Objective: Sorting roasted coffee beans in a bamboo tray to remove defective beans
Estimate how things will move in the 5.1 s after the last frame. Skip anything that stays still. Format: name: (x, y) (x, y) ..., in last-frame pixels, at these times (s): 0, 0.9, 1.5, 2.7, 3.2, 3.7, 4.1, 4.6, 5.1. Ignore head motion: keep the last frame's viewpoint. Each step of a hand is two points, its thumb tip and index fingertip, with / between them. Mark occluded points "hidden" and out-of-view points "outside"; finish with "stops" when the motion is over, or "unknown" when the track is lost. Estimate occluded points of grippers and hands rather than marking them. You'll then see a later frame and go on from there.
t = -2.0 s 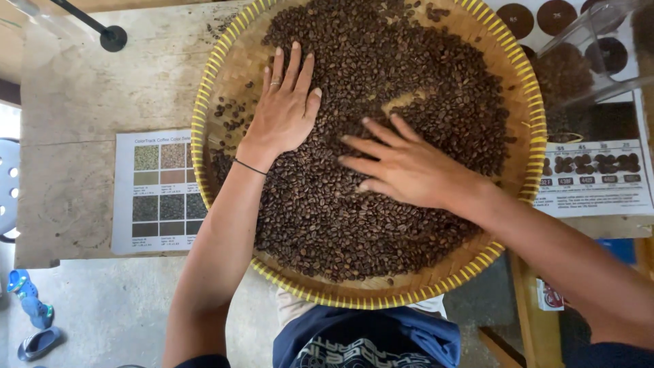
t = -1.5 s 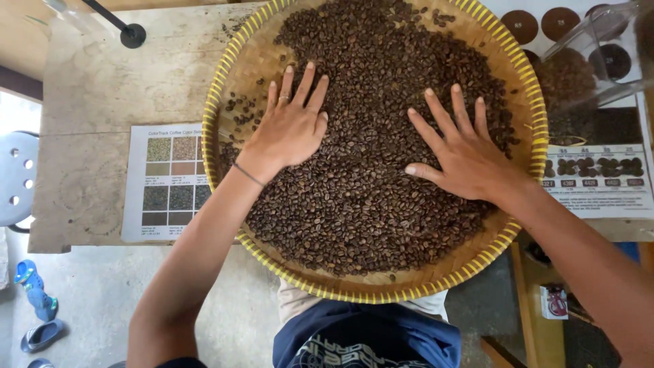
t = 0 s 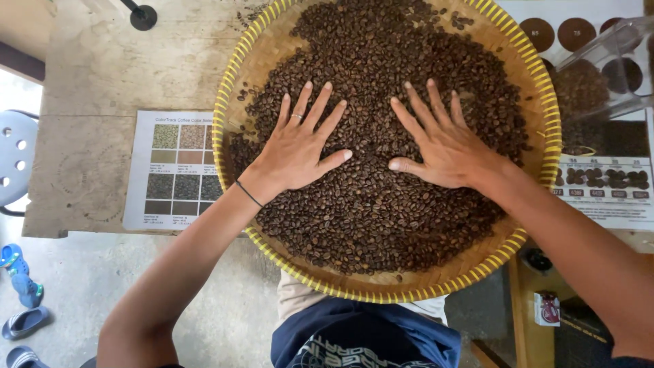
pile of roasted coffee beans: (383, 145) (383, 142) (379, 145) (379, 164) (383, 161) (383, 167) (381, 162) stops
left hand: (351, 154)/(345, 103) (364, 153)/(358, 111) (359, 50)/outside (352, 140)/(361, 119) (372, 221)/(374, 155) (362, 196)/(373, 141) (392, 191)/(399, 136) (380, 180)/(390, 130) (396, 151)/(400, 112)
right hand: (390, 164)/(392, 98) (403, 143)/(386, 127) (395, 33)/outside (386, 132)/(368, 118) (387, 208)/(378, 150) (399, 185)/(399, 126) (407, 187)/(405, 133) (412, 139)/(424, 88) (411, 164)/(406, 115)

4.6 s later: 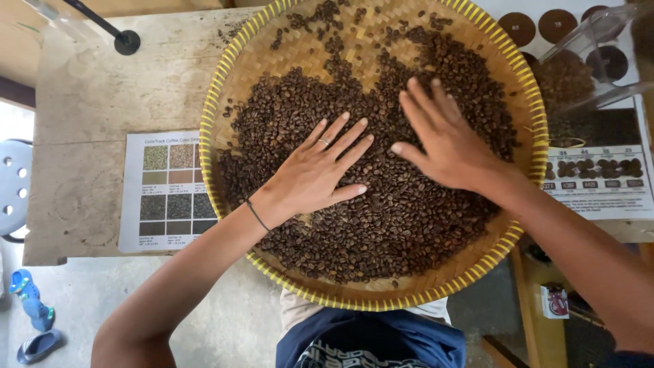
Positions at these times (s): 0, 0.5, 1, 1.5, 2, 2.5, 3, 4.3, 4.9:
left hand: (365, 189)/(372, 138) (379, 160)/(380, 121) (354, 81)/(362, 87) (373, 80)/(380, 71) (326, 59)/(336, 59) (298, 45)/(307, 50) (280, 51)/(290, 60) (305, 90)/(309, 89) (323, 104)/(328, 104)
right hand: (394, 147)/(402, 94) (395, 171)/(386, 123) (386, 103)/(387, 90) (379, 77)/(375, 73) (406, 52)/(399, 49) (387, 75)/(379, 65) (348, 113)/(327, 108) (361, 107)/(354, 100) (389, 84)/(378, 75)

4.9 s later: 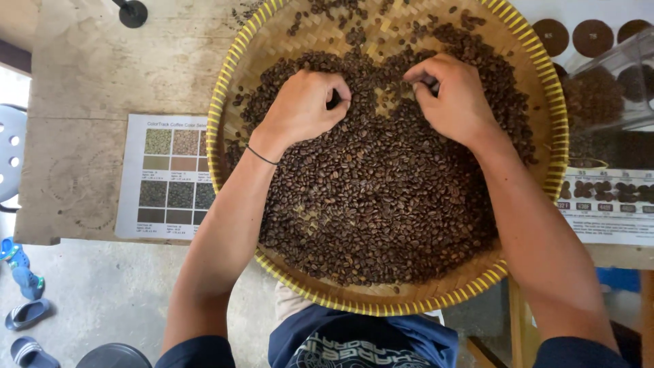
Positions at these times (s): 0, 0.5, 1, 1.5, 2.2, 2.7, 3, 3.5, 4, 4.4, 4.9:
pile of roasted coffee beans: (386, 169) (388, 167) (388, 168) (385, 165) (385, 165) (382, 165) (382, 165) (383, 162) (384, 165) (373, 169) (372, 169)
left hand: (345, 102)/(349, 103) (316, 37)/(306, 59) (320, 67)/(328, 56) (343, 156)/(352, 152) (365, 123)/(356, 131) (361, 93)/(370, 103) (352, 74)/(337, 104) (338, 89)/(323, 99) (330, 99)/(316, 99) (299, 59)/(317, 94) (287, 51)/(305, 85)
right hand: (416, 87)/(405, 76) (412, 110)/(399, 104) (403, 121)/(401, 118) (378, 148)/(371, 144) (375, 142)/(374, 138) (369, 108)/(370, 107) (367, 121)/(359, 116) (353, 144)/(342, 138) (373, 114)/(373, 115) (320, 167)/(298, 148) (296, 164)/(288, 125)

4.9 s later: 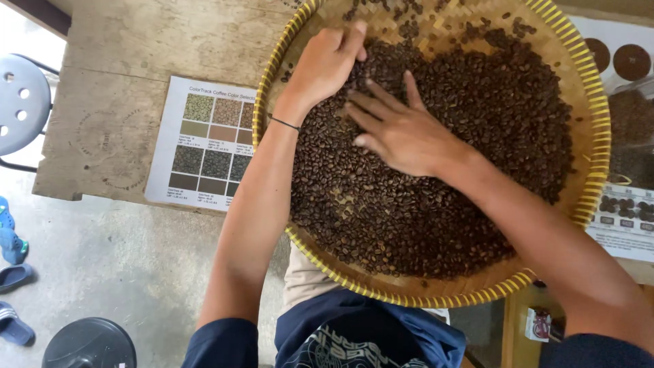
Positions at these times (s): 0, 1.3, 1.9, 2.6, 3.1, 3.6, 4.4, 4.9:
left hand: (362, 28)/(366, 66) (372, 94)/(365, 97) (376, 46)/(378, 58) (379, 86)/(382, 80) (371, 82)/(375, 79) (364, 72)/(372, 74) (367, 85)/(369, 81) (372, 86)/(375, 80)
right hand: (352, 142)/(344, 103) (441, 107)/(436, 97) (392, 150)/(390, 144) (447, 95)/(426, 100) (436, 81)/(421, 77) (414, 85)/(410, 77) (418, 100)/(413, 93) (419, 101)/(413, 96)

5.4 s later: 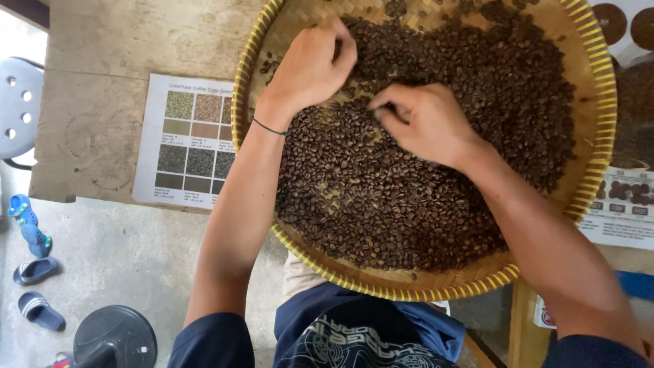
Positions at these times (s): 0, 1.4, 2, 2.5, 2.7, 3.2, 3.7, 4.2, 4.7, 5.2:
left hand: (348, 43)/(351, 51) (330, 120)/(337, 118) (323, 84)/(307, 103) (304, 93)/(325, 100) (317, 113)/(320, 115) (298, 138)/(313, 134) (312, 135)/(315, 135) (360, 59)/(371, 76) (365, 112)/(364, 108) (357, 108)/(359, 113)
right hand: (380, 114)/(369, 111) (371, 110)/(363, 106) (379, 89)/(382, 101) (352, 143)/(341, 131) (362, 125)/(360, 118) (382, 111)/(379, 104) (389, 106)/(384, 103) (395, 101)/(393, 97) (404, 97)/(400, 92) (383, 167)/(372, 162)

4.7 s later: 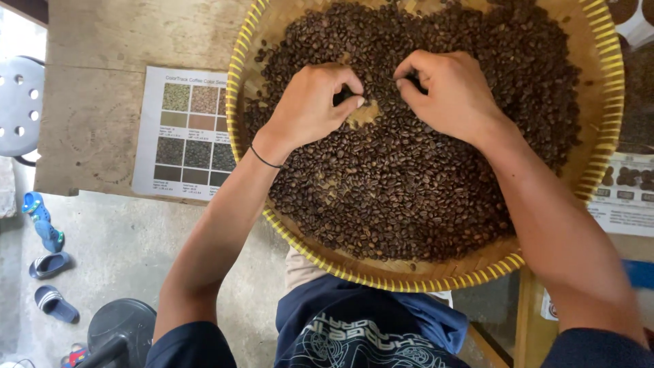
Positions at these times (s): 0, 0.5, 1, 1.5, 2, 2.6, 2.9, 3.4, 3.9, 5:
small handful of defective coffee beans: hidden hidden hidden hidden (417, 71) (417, 57) (424, 67) (435, 83) hidden hidden
left hand: (361, 102)/(359, 97) (353, 98)/(355, 103) (345, 46)/(335, 78) (365, 6)/(371, 30) (391, 24)/(443, 47) (377, 9)/(439, 21) (423, 47)/(467, 22) (462, 34)/(490, 10) (465, 91)/(466, 48) (449, 102)/(456, 48)
right hand: (400, 85)/(397, 81) (379, 157)/(368, 152) (379, 138)/(381, 137) (401, 86)/(407, 94) (449, 43)/(443, 28) (481, 14)/(441, 14) (476, 19)/(429, 16) (443, 46)/(440, 55) (492, 38)/(518, 101) (597, 46)/(585, 14)

